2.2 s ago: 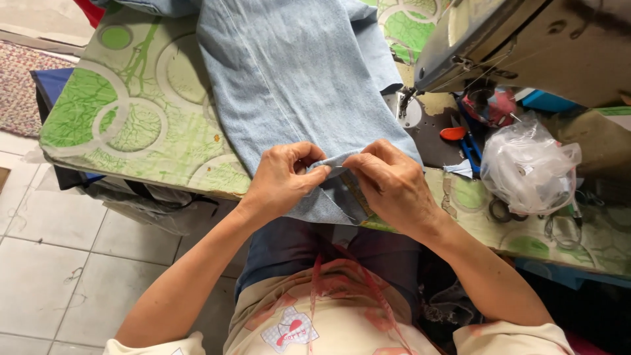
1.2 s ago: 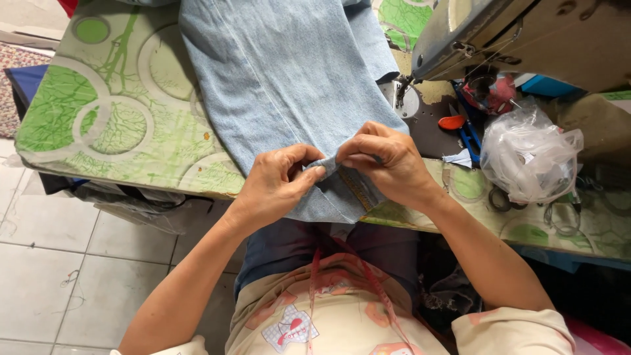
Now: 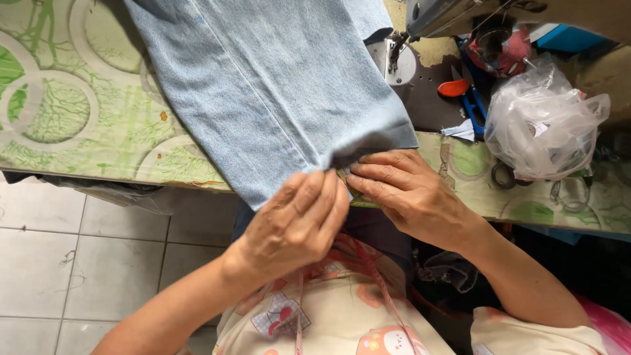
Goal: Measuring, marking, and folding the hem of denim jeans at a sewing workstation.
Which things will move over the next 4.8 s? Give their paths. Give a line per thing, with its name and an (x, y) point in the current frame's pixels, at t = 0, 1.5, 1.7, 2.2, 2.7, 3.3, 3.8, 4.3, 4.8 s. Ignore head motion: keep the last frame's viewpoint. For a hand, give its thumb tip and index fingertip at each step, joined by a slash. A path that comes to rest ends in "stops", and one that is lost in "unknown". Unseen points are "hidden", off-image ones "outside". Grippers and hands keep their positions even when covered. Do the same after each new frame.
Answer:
light blue denim jeans: (271, 74) (272, 82) (271, 83) (268, 80) (270, 80) (270, 81) (267, 77) (258, 43) (257, 39)
left hand: (337, 196)/(342, 184) (318, 193)/(343, 177) (322, 190)/(342, 176) (333, 182)/(341, 178) (325, 183)/(337, 174) (316, 196)/(317, 193) (296, 172)/(310, 155) (301, 174)/(328, 159) (299, 180)/(330, 156)
right hand: (363, 189)/(348, 180) (348, 173)/(353, 167) (347, 174)/(353, 165) (386, 143)/(388, 134) (361, 179)/(346, 168) (348, 179)/(342, 169) (347, 167)/(341, 163) (339, 156)/(350, 159) (338, 155)/(352, 154)

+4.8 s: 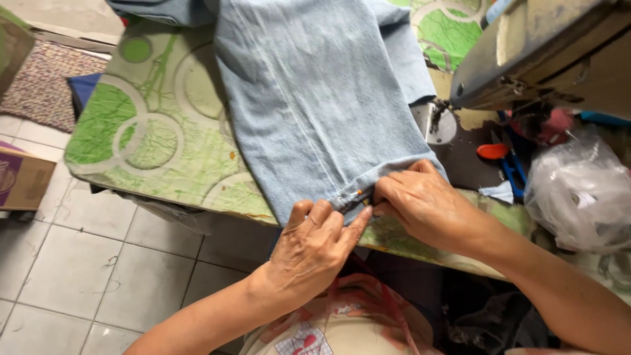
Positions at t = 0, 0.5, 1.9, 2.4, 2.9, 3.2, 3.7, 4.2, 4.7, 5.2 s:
light blue denim jeans: (317, 104) (319, 114) (316, 83) (309, 71) (320, 54) (323, 48) (328, 44) (329, 51) stops
left hand: (340, 225)/(370, 207) (343, 222)/(366, 210) (397, 219)/(392, 186) (398, 199)/(403, 172) (427, 172)/(425, 146) (431, 164)/(431, 137) (433, 157)/(433, 133) (432, 156)/(440, 129) (436, 153)/(441, 130) (436, 151)/(442, 132)
right hand: (376, 205)/(389, 205) (387, 200)/(390, 199) (421, 157)/(407, 148) (436, 158)/(419, 148) (453, 156)/(437, 140) (459, 157)/(441, 133) (462, 148)/(446, 123) (462, 155)/(445, 131) (465, 163)/(441, 131) (460, 164)/(443, 130)

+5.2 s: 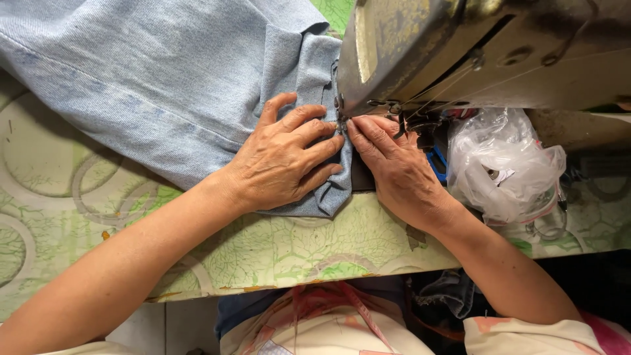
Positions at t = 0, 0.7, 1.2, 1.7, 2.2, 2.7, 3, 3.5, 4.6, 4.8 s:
light blue denim jeans: (185, 73) (179, 80) (180, 109) (187, 138) (213, 128) (202, 127) (200, 126) (202, 142) (207, 148) (208, 147)
left hand: (341, 166)/(342, 140) (311, 148)/(329, 141) (284, 303)/(243, 300) (329, 289)/(285, 305) (310, 258)/(299, 245) (289, 240)/(289, 230) (284, 225)/(276, 226) (305, 240)/(291, 244) (288, 237)/(284, 249) (284, 235)/(278, 244)
right hand: (379, 158)/(351, 127) (381, 154)/(353, 128) (377, 149)/(354, 134) (289, 294)/(309, 287) (350, 207)/(329, 209) (323, 185)/(316, 169) (320, 189)/(313, 178) (318, 205)/(317, 203) (315, 207)/(318, 204) (311, 201)/(316, 197)

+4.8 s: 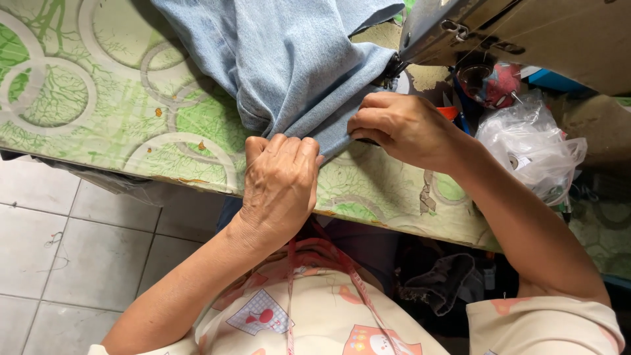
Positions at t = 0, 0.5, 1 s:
left hand: (317, 155)/(311, 159) (312, 162)/(312, 162) (312, 167)/(315, 161)

